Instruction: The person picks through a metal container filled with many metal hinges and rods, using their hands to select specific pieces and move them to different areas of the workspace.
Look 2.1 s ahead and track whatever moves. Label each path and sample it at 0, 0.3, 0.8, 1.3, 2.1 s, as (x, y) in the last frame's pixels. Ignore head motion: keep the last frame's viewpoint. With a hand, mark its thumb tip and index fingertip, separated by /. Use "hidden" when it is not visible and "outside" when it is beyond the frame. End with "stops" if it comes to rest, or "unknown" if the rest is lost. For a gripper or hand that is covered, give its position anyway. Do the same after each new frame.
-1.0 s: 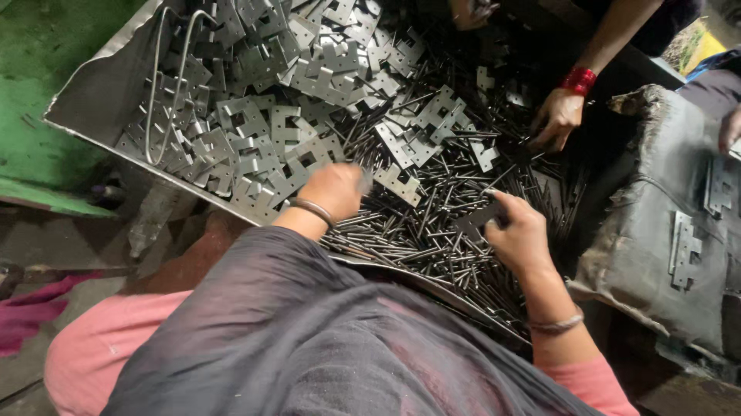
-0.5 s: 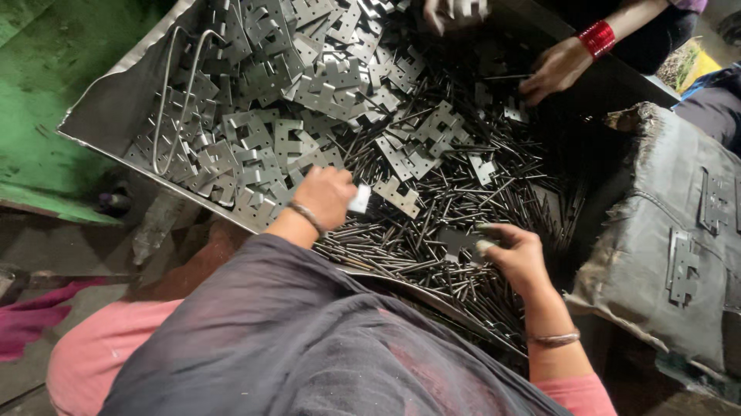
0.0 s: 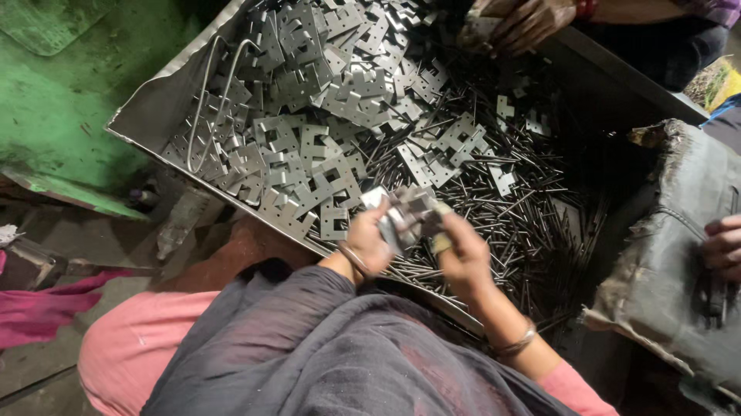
shiny metal hinge leaf: (381, 215) (457, 222) (698, 266) (708, 279) (708, 279)
dark metal hinge leaf: (419, 214) (467, 245) (708, 276) (724, 286) (724, 286)
shiny metal hinge leaf: hidden hidden hidden (374, 190) (389, 213)
left hand: (379, 193)/(399, 193) (425, 256)/(416, 237) (344, 242)/(342, 228) (373, 203)/(376, 194) (393, 193)/(411, 197)
right hand: (442, 237)/(443, 212) (469, 244)/(468, 215) (668, 270)/(686, 250) (424, 218)/(423, 195) (444, 233)/(446, 204)

